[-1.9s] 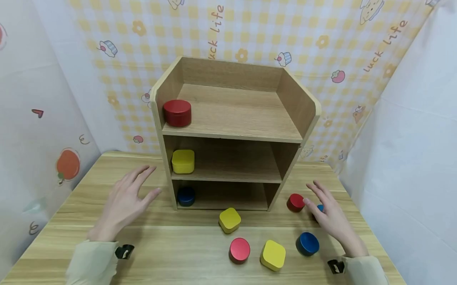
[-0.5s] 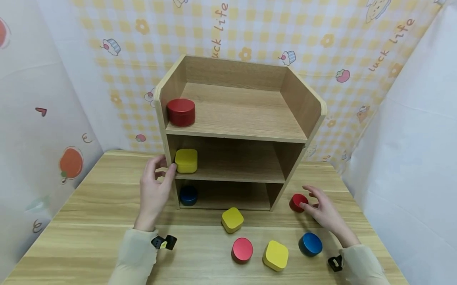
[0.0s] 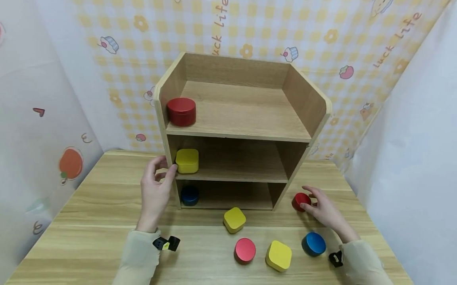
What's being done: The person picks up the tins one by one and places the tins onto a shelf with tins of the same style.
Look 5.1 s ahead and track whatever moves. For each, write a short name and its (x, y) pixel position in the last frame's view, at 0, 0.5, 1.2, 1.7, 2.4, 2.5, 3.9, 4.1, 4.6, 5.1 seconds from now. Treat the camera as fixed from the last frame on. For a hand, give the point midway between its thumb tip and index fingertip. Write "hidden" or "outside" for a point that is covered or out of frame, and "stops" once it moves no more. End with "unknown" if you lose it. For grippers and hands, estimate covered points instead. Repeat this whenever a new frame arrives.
red round tin: (301, 202) (301, 201) (301, 199) (305, 195) (311, 188) (310, 188) (269, 152) (262, 142) (249, 118) (241, 114)
right hand: (301, 196) (298, 198) (298, 198) (301, 195) (307, 188) (307, 188) (264, 153) (257, 140) (241, 114) (232, 108)

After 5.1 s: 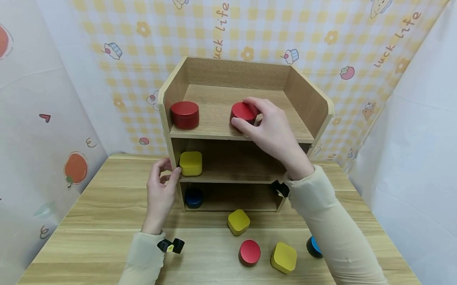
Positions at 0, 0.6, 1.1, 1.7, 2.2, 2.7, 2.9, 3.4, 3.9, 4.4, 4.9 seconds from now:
right hand: (234, 110) (232, 112) (233, 108) (244, 124) (264, 173) (261, 204) (262, 208) (253, 220) (247, 238) (246, 249) (245, 256)

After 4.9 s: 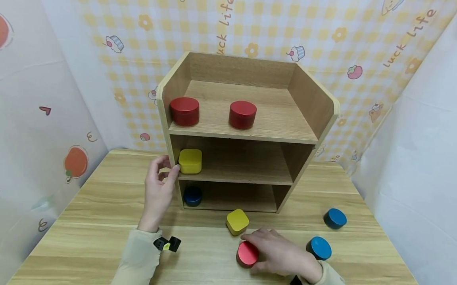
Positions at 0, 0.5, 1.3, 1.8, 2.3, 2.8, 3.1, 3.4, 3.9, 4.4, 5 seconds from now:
red round tin: (247, 254) (247, 254) (253, 243) (261, 230) (269, 213) (281, 185) (288, 167) (294, 146) (296, 128) (295, 125) (294, 123)
right hand: (243, 257) (242, 259) (248, 247) (258, 234) (265, 216) (278, 188) (285, 170) (293, 149) (292, 128) (289, 120) (290, 118)

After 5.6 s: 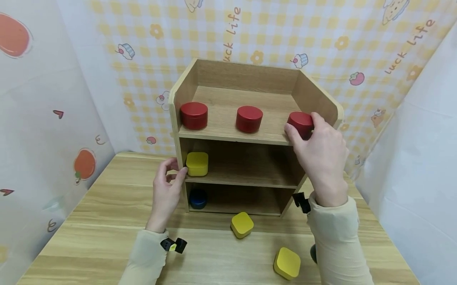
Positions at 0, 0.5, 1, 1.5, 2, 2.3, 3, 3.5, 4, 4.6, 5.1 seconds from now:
yellow square tin: (287, 263) (287, 263) (287, 263) (287, 263) (287, 263) (287, 263) (287, 263) (287, 263) (287, 261) (290, 262) (283, 251)
right hand: (298, 120) (300, 119) (299, 125) (300, 149) (298, 170) (286, 188) (279, 224) (276, 252) (277, 264) (282, 266) (275, 255)

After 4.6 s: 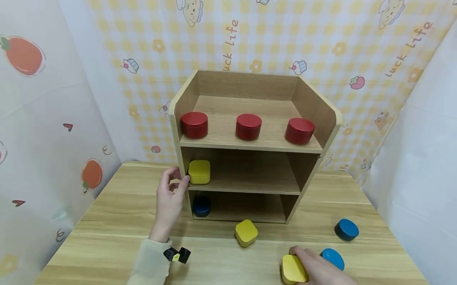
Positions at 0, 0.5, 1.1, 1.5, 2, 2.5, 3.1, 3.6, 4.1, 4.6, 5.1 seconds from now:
yellow square tin: (293, 269) (285, 258) (276, 235) (269, 224) (260, 210) (253, 190) (248, 177) (245, 176) (242, 174) stops
right hand: (288, 274) (279, 262) (271, 238) (263, 227) (255, 213) (247, 192) (243, 179) (240, 176) (240, 174) (239, 172) (240, 170)

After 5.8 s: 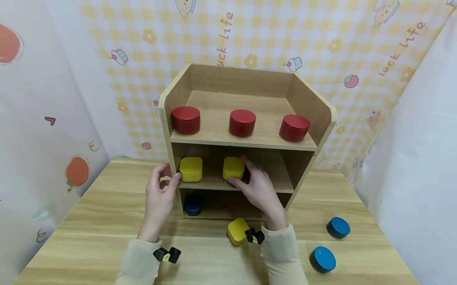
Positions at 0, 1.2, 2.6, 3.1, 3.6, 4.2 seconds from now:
right hand: (233, 167) (240, 179) (235, 226) (232, 230) (232, 232) (233, 233)

